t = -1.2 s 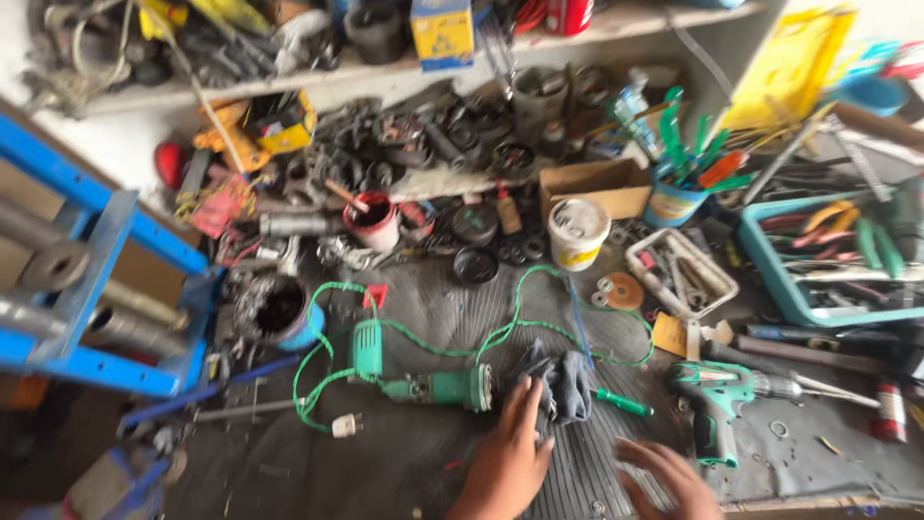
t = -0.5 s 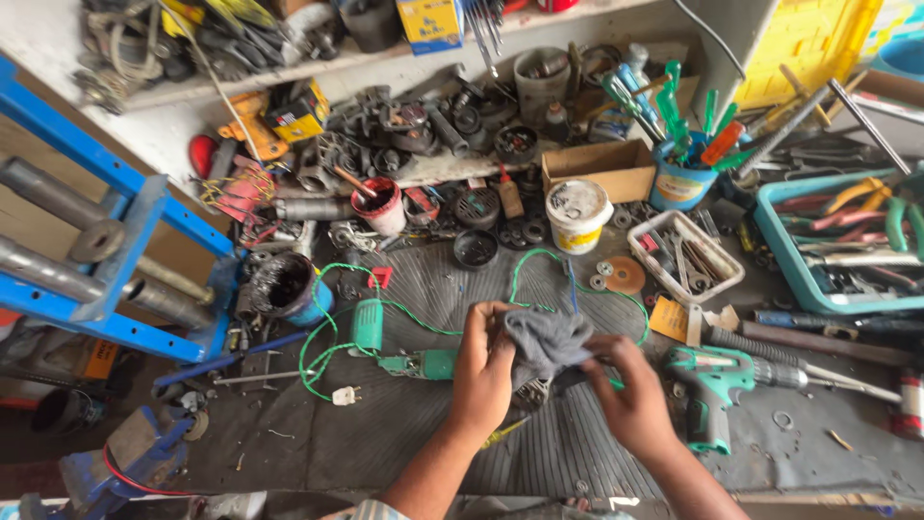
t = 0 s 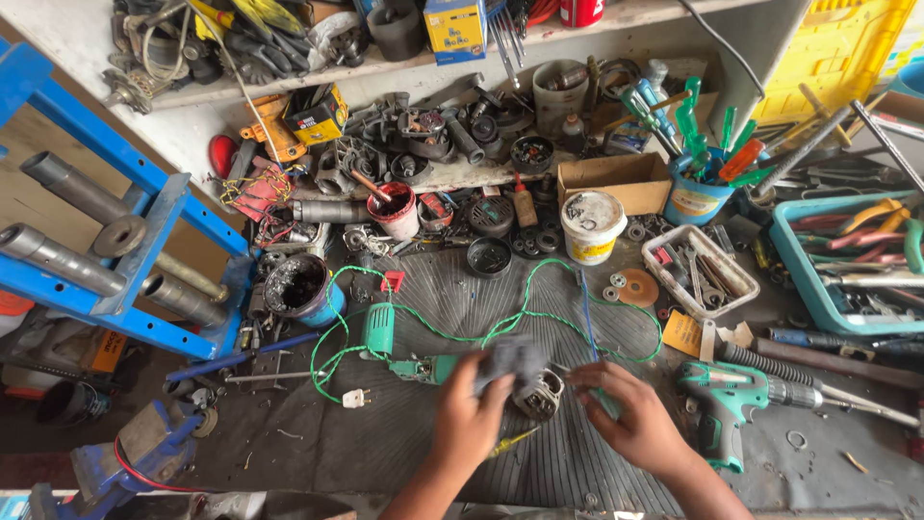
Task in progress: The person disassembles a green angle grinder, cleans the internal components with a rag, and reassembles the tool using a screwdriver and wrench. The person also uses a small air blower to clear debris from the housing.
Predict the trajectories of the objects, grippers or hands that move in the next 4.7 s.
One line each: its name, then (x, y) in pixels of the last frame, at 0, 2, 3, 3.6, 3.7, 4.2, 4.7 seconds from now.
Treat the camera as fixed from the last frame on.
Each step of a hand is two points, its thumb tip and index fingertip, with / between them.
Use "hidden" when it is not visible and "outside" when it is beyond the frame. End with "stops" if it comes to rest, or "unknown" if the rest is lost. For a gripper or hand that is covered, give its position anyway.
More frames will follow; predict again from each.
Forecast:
dark grey rag: (510, 365) hidden (470, 425) (480, 393) (515, 417) (524, 416) (530, 412)
silver metal gear housing: (540, 394) (558, 406) (597, 369) (555, 405) (559, 403) (564, 400) (571, 395)
right hand: (580, 405)/(568, 377) (553, 437)/(557, 374) (594, 417)/(604, 340) (554, 447)/(553, 375) (552, 451)/(548, 377) (558, 446)/(544, 372) (563, 432)/(561, 367)

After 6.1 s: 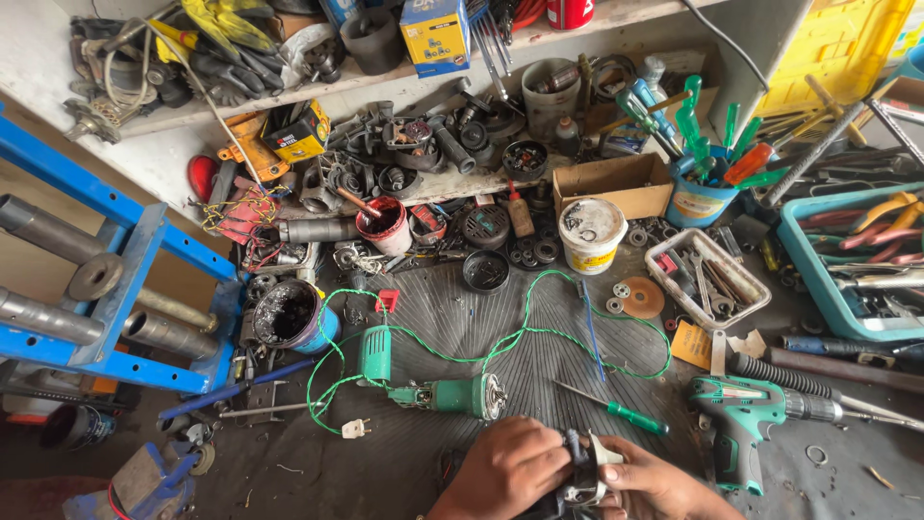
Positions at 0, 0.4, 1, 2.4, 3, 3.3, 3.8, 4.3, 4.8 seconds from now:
dark grey rag: (563, 477) (540, 477) (546, 453) (556, 443) (507, 474) (449, 445) (441, 447) (459, 457) (494, 441)
silver metal gear housing: (595, 469) (581, 447) (600, 425) (596, 433) (544, 451) (536, 438) (475, 462) (489, 464) (542, 446)
left hand: (563, 474)/(562, 457) (551, 457)/(544, 449) (537, 456)/(541, 432) (566, 482)/(558, 448) (523, 462)/(526, 453) (437, 452)/(447, 428) (456, 475)/(460, 460) (474, 472)/(481, 461) (509, 458)/(498, 424)
right hand: (601, 468)/(568, 448) (572, 494)/(557, 426) (591, 472)/(594, 388) (566, 481)/(575, 395) (541, 481)/(527, 426) (510, 483)/(521, 413) (454, 491)/(452, 436) (466, 502)/(478, 436) (538, 477)/(541, 424)

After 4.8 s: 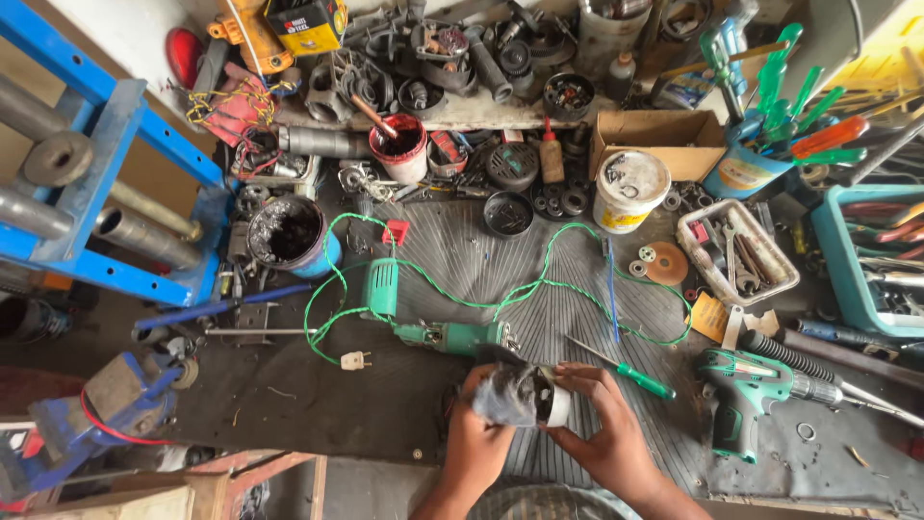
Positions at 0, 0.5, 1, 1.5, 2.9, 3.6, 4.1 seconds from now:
dark grey rag: (505, 391) (464, 415) (415, 408) (432, 409) (393, 422) (418, 400) (364, 394)
silver metal gear housing: (550, 400) (517, 416) (573, 407) (572, 409) (459, 242) stops
left hand: (519, 409)/(510, 376) (492, 419)/(488, 394) (415, 385)/(431, 360) (483, 454)/(490, 402) (415, 452)/(395, 421) (439, 410)/(420, 392) (380, 391)/(384, 366)
right hand: (548, 431)/(560, 382) (517, 451)/(512, 405) (558, 440)/(573, 388) (561, 444)/(567, 387) (442, 257)/(439, 208) (564, 387)/(574, 354) (492, 378)/(499, 318)

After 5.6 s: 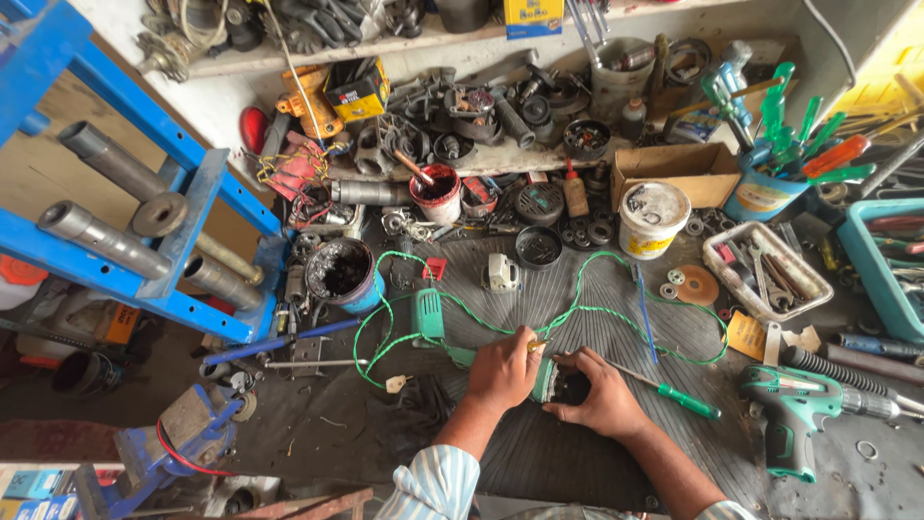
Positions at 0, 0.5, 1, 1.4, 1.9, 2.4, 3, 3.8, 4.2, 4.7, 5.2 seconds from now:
green corded angle grinder body: (517, 373) (518, 366) (524, 372) (521, 368) (516, 368) (515, 369) (521, 366) (532, 381) (535, 391) (542, 393) (545, 384)
small yellow screwdriver: (534, 345) (542, 392) hidden hidden hidden hidden hidden hidden hidden (566, 391) hidden
left hand: (545, 343)/(535, 335) (529, 395)/(524, 380) (538, 387)/(535, 385) (527, 402)/(535, 394) (527, 401)/(532, 393) (543, 410)/(541, 392) (513, 386)/(534, 375) (521, 400)/(542, 359) (526, 412)/(543, 368) (540, 383)/(550, 366) (538, 396)/(542, 388)
right hand: (540, 410)/(549, 353) (543, 404)/(548, 346) (543, 402)/(550, 344) (543, 404)/(548, 347) (542, 405)/(550, 346) (541, 400)/(549, 346) (548, 404)/(555, 351) (550, 415)/(562, 364) (553, 423)/(564, 372) (553, 421)/(562, 368) (553, 415)/(563, 363)

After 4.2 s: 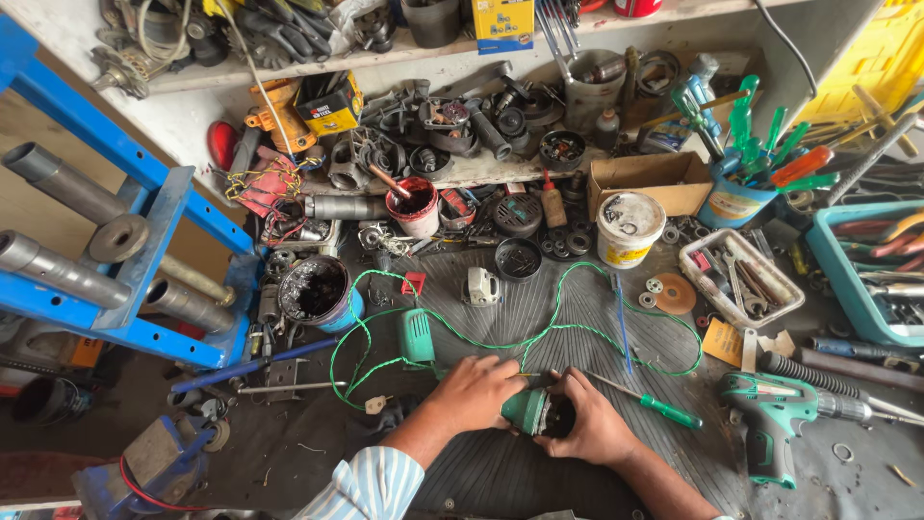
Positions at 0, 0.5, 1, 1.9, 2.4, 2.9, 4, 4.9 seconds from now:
green corded angle grinder body: (517, 407) (524, 411) (527, 401) (536, 405) (540, 408) (531, 398) (507, 394) (529, 426)
small yellow screwdriver: hidden (547, 408) hidden hidden hidden hidden (517, 415) (514, 439)
left hand: (508, 429)/(525, 383) (521, 401)/(531, 382) (520, 415)/(524, 406) (529, 396)/(525, 393) (526, 403)/(528, 396) (527, 410)/(526, 406) (507, 434)/(518, 418) (544, 446)/(550, 402)
right hand: (536, 440)/(546, 388) (536, 439)/(544, 383) (535, 433)/(544, 378) (531, 429)/(538, 378) (532, 428)/(542, 376) (531, 429)/(541, 377) (531, 432)/(544, 377) (541, 461)/(562, 407)

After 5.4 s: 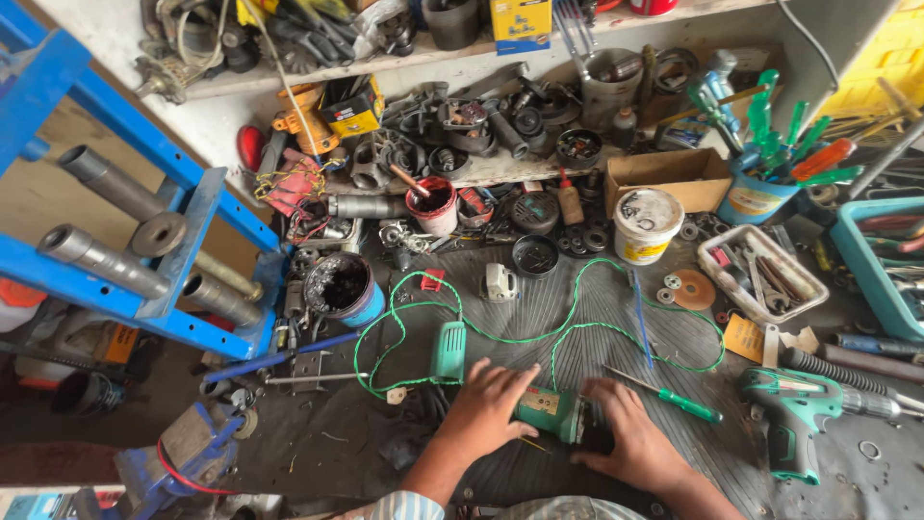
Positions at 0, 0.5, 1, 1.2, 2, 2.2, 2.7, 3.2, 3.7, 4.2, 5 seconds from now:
small yellow screwdriver: (531, 443) (514, 447) (518, 444) (498, 419) (498, 420) (498, 420) (498, 422) (498, 423) (506, 416) stops
left hand: (536, 438)/(537, 365) (509, 461)/(504, 438) (502, 467)/(503, 445) (503, 446)/(503, 415) (511, 427)/(508, 418) (506, 423)/(503, 419) (509, 426)/(502, 426) (508, 426)/(503, 421) stops
right hand: (572, 457)/(580, 385) (570, 451)/(572, 392) (560, 450)/(572, 392) (560, 453)/(572, 397) (562, 461)/(565, 403) stops

